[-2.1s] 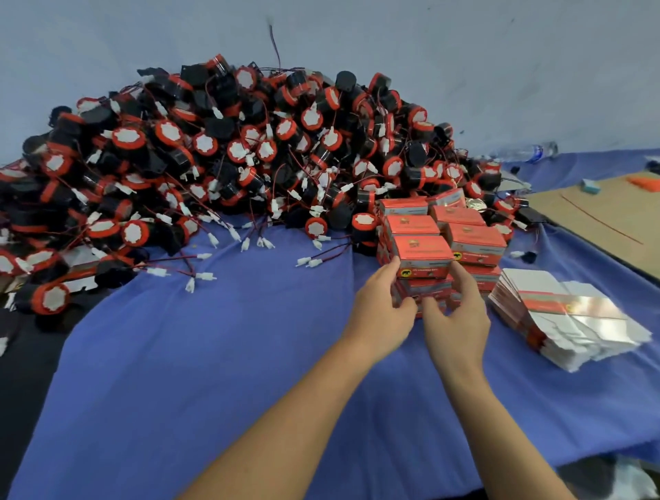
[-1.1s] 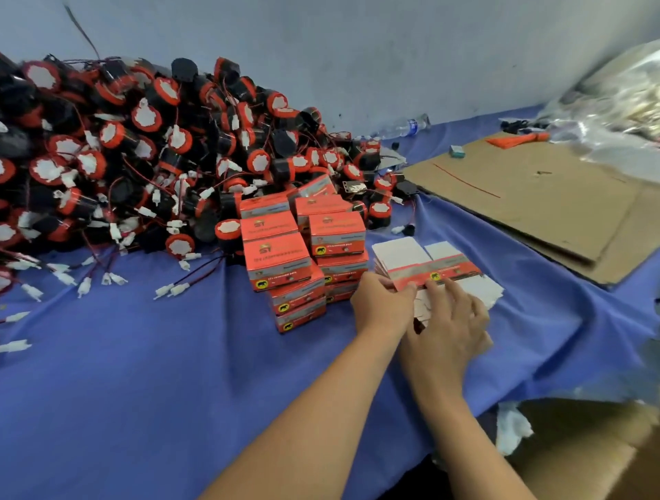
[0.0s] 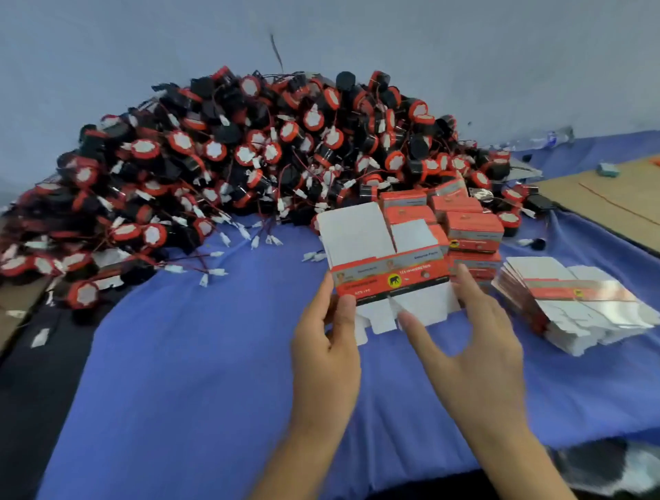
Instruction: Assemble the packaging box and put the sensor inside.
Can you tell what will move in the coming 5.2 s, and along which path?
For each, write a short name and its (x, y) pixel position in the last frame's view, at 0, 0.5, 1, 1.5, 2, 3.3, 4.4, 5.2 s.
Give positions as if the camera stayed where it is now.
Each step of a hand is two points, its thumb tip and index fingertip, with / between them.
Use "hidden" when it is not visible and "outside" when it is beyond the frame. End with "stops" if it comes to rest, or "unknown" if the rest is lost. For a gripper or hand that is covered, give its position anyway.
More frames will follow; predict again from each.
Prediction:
red packaging box: (390, 270) (205, 329) (201, 370) (162, 399) (170, 432) (140, 442) (138, 448) (134, 435)
left hand: (350, 293)/(349, 261) (206, 355)/(169, 307) (215, 393)/(211, 341) (191, 427)/(184, 361) (178, 467)/(191, 373) (178, 416)/(165, 413) (199, 447)/(153, 428) (206, 468)/(191, 394)
right hand: (406, 314)/(460, 264) (246, 367)/(270, 324) (245, 383)/(232, 326) (259, 339)/(237, 353) (226, 408)/(222, 390) (192, 419)/(226, 414) (215, 450)/(208, 400) (207, 470)/(181, 360)

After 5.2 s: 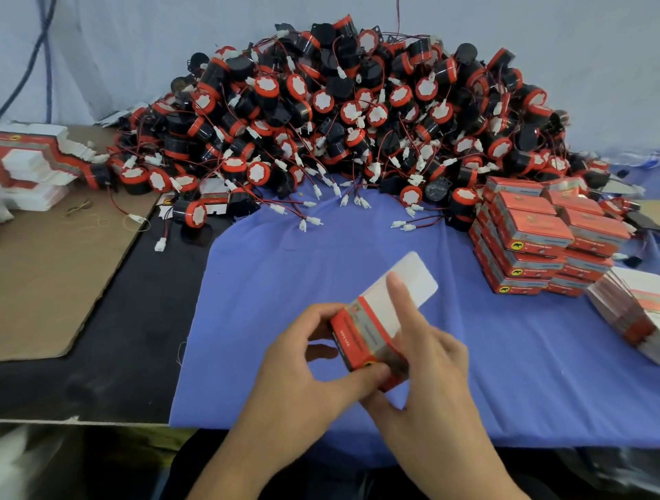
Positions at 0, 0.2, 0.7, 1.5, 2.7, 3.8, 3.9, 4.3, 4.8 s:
red packaging box: (376, 330) (355, 301) (357, 332) hidden (359, 317) (357, 334) (353, 334) (339, 320) (337, 319)
red and black wired sensor: (410, 196) (410, 196) (410, 196) (410, 196) (371, 217) (349, 336) (343, 335) (332, 339) hidden
left hand: (390, 376)/(361, 315) (351, 354)/(333, 301) (342, 362)/(323, 302) (390, 210)/(391, 195) (387, 236)/(375, 203) (321, 394)/(341, 349) (326, 392)/(343, 351) (346, 349)/(336, 348) (336, 356)/(332, 348)
right hand: (354, 383)/(390, 280) (382, 345)/(433, 276) (366, 375)/(372, 339) (405, 223)/(419, 206) (429, 200)/(419, 204) (371, 290)/(368, 297) (356, 296)/(359, 304) (346, 311)/(343, 310) (328, 320)/(326, 330)

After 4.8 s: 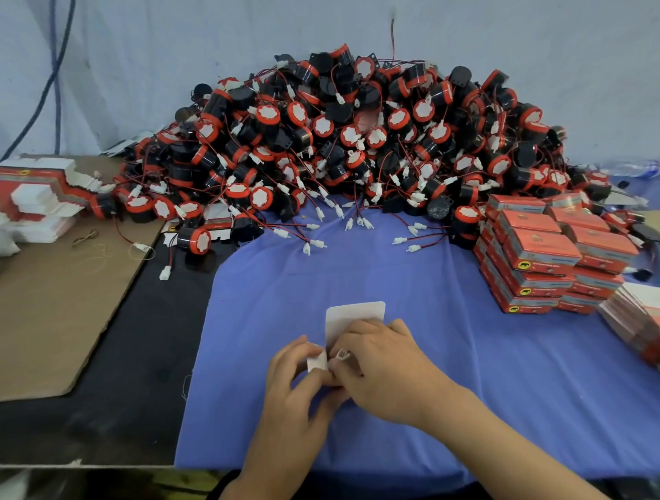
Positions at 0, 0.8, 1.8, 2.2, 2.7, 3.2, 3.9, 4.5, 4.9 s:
red packaging box: (345, 348) (356, 352) (355, 371) (355, 370) (356, 377) (354, 376) (355, 374) (578, 351) (607, 321)
left hand: (346, 386)/(342, 379) (338, 378)/(329, 346) (331, 392)/(342, 366) (338, 382)/(345, 355) (339, 381)/(345, 362) (337, 391)/(338, 368) (334, 404)/(342, 396) (545, 383)/(549, 344) (587, 351)/(593, 314)
right hand: (337, 349)/(335, 359) (350, 360)/(333, 368) (391, 385)/(362, 353) (379, 380)/(369, 336) (383, 377)/(366, 357) (382, 384)/(372, 376) (392, 414)/(370, 378) (600, 388)/(617, 354) (607, 354)/(608, 322)

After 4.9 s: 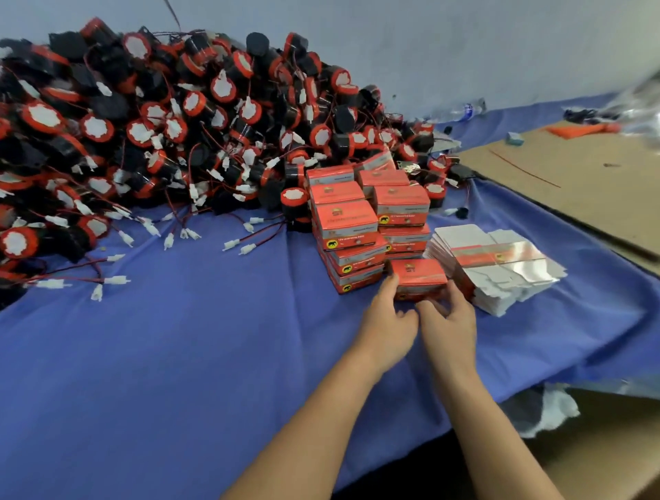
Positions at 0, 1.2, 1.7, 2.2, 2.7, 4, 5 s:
red packaging box: (417, 278) (403, 279) stops
red packaging box: (499, 255) (496, 260) (504, 255) (400, 269) (221, 367) (155, 424) (176, 451)
left hand: (409, 313)/(410, 272) (465, 270)/(459, 268) (483, 269)/(465, 260) (356, 320)/(357, 281) (118, 481)/(99, 421) outside outside
right hand: (422, 312)/(419, 277) (491, 284)/(502, 274) (495, 277)/(511, 271) (418, 323)/(467, 241) (165, 478)/(180, 357) outside/(115, 465) outside/(58, 478)

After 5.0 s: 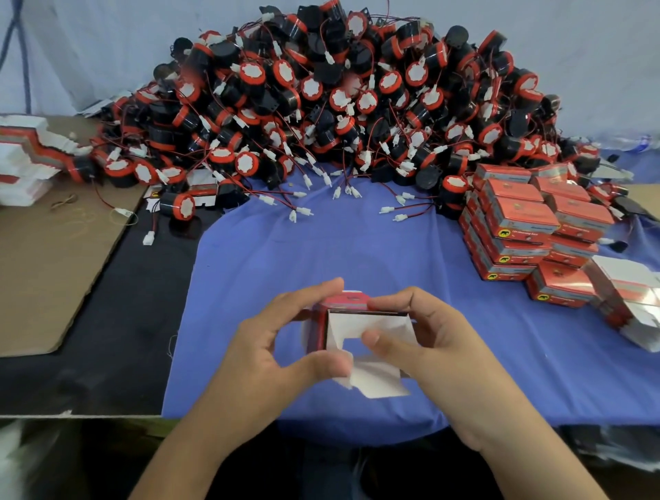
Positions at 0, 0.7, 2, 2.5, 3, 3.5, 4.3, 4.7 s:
red packaging box: (363, 340) (344, 325) (350, 328) (361, 338) (363, 334) (366, 320) (364, 332) (364, 332)
left hand: (356, 368)/(348, 288) (339, 322)/(328, 282) (336, 353)/(361, 316) (329, 319)/(344, 300) (335, 323)/(352, 301) (371, 360)/(346, 308) (325, 323)/(316, 292) (370, 213)/(377, 204)
right hand: (365, 333)/(365, 312) (365, 325)/(384, 300) (340, 356)/(380, 306) (334, 349)/(385, 304) (355, 341)/(393, 289) (343, 371)/(383, 276) (419, 358)/(418, 311) (398, 235)/(409, 214)

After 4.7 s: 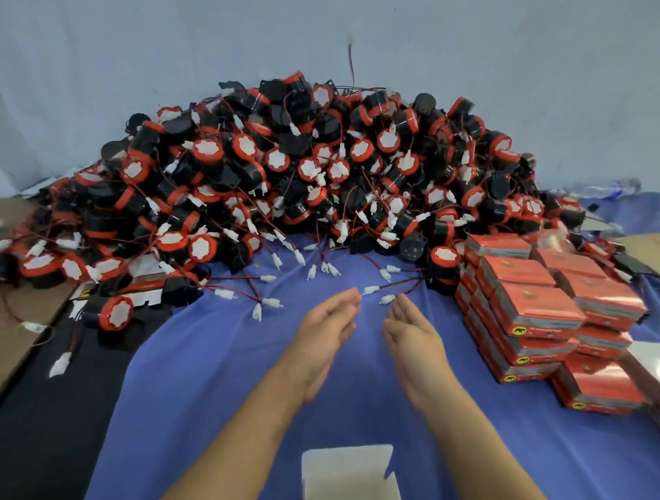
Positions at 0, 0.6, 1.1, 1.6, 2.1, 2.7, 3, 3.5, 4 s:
red packaging box: (351, 478) (351, 478) (351, 478) (351, 478) (351, 478) (335, 488) (336, 472) (339, 480) (333, 477)
red and black wired sensor: (412, 248) (409, 248) (389, 272) (339, 331) outside outside outside outside outside
left hand: (350, 311)/(359, 295) (393, 250)/(403, 242) (396, 239)/(395, 232) (365, 349)/(333, 296) outside/(367, 488) outside outside outside outside/(244, 457)
right hand: (388, 332)/(398, 301) (395, 253)/(420, 249) (380, 277)/(373, 270) (381, 327)/(371, 309) (397, 417)/(402, 423) (336, 490)/outside outside/(318, 497) outside outside/(305, 486)

